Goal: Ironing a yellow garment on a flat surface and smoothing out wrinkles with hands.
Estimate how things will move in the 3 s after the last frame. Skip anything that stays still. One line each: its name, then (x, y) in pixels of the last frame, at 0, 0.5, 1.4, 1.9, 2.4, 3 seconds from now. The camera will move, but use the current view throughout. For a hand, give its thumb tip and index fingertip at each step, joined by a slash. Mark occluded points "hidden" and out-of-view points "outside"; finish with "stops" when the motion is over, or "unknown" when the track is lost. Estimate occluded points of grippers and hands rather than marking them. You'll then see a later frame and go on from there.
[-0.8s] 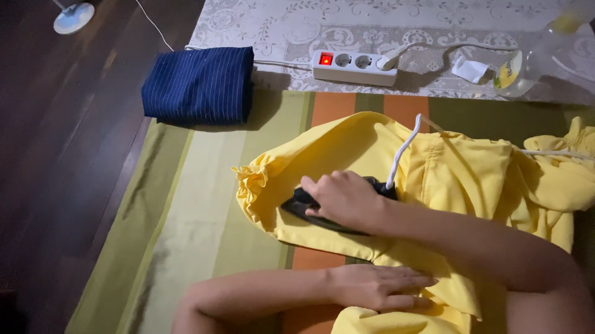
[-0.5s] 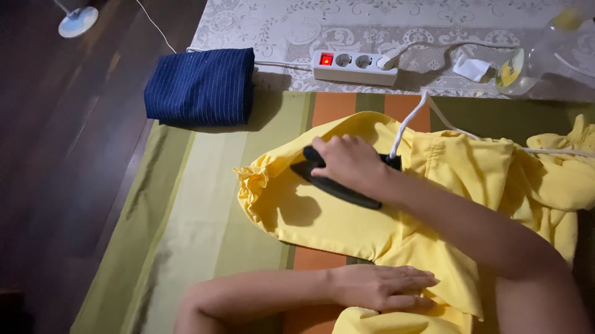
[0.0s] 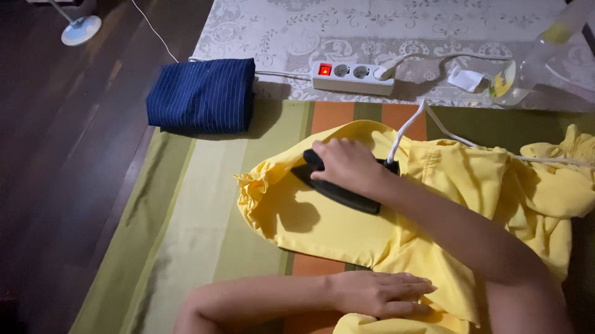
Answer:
black clothes iron: (344, 182) (350, 192) (343, 157) (314, 150) (309, 151) (306, 151)
yellow garment: (428, 206) (428, 206) (419, 214) stops
left hand: (401, 310)/(428, 307) (332, 281)/(340, 274) (242, 132)/(242, 131) (248, 137)/(247, 134) stops
right hand: (313, 176)/(325, 154) (319, 189)/(332, 167) (313, 155)/(327, 132) (282, 143)/(293, 122) (279, 153)/(283, 125) (276, 148)/(283, 124)

